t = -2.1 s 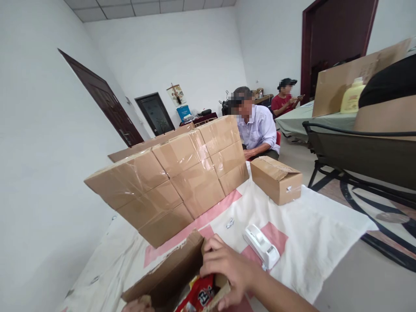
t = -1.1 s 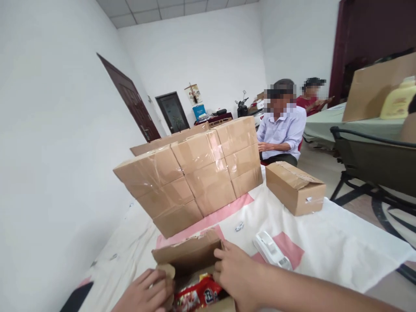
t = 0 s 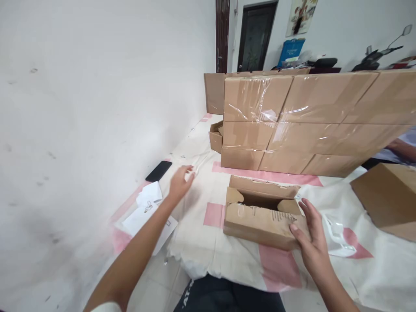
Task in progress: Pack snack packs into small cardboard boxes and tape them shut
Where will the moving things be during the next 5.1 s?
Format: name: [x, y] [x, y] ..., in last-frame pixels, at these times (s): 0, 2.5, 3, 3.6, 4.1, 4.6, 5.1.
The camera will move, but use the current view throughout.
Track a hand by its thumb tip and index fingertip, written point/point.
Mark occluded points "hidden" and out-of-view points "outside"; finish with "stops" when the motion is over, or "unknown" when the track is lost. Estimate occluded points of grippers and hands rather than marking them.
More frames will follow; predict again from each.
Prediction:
small cardboard box with torn flaps: [263, 215] [255, 210] [256, 212] [247, 211] [254, 219] [244, 207] [244, 207]
right hand: [293, 222]/[304, 200] [300, 226]/[298, 209] [299, 226]/[299, 209] [289, 224]/[287, 212] [286, 223]/[286, 215] [389, 261]/[372, 252] [351, 230]/[345, 229]

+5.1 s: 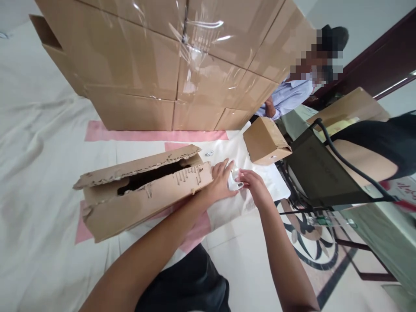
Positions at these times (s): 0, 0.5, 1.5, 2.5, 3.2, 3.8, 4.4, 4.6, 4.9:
right hand: [243, 173]/[239, 172] [250, 185]/[256, 181] [235, 173]/[240, 174] [242, 191]/[253, 195] [240, 194]/[253, 181] [241, 195]/[244, 183] [240, 196]/[237, 182] [240, 195]/[255, 182] [239, 195]/[242, 180]

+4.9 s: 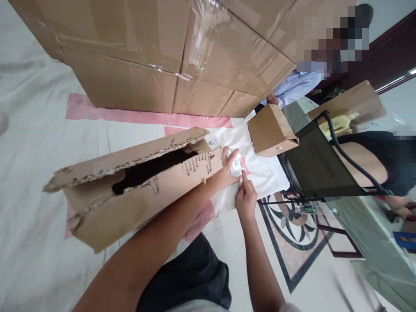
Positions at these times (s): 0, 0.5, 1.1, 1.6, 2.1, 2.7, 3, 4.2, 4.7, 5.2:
strip of clear tape: [242, 179] [243, 180] [242, 176] [241, 178] [242, 177] [242, 177] [242, 177] [243, 176] [244, 174] [234, 160]
left hand: [239, 175]/[238, 151] [238, 176]/[237, 150] [238, 175]/[237, 150] [236, 174]/[237, 151] [237, 174]/[237, 151] [237, 173]/[237, 151] [237, 173]/[237, 152] [239, 174]/[239, 151] [245, 174]/[248, 150] [175, 173]/[185, 124]
right hand: [244, 186]/[248, 171] [244, 185]/[265, 174] [243, 186]/[241, 171] [243, 184]/[241, 171] [243, 183]/[241, 171] [242, 186]/[241, 171] [242, 187]/[241, 171] [243, 187]/[243, 169] [246, 187]/[244, 169] [239, 168]/[244, 142]

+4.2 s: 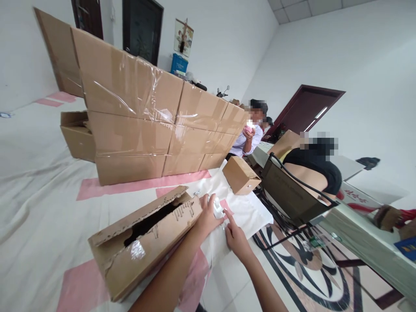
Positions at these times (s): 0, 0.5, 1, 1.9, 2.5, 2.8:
small cardboard box with torn flaps: [146, 240] [146, 240] [146, 240] [161, 218] [166, 217] [167, 217]
strip of clear tape: [226, 216] [225, 214] [206, 203] [164, 193] [168, 196] [170, 196]
left hand: [221, 215]/[216, 195] [224, 213]/[221, 193] [169, 219]/[172, 188] [159, 186]/[157, 194] [165, 198]/[165, 191] [165, 197]/[165, 191]
right hand: [228, 227]/[225, 210] [229, 226]/[225, 209] [209, 207]/[211, 189] [170, 200]/[160, 187] [173, 199]/[167, 190] [174, 197]/[172, 190]

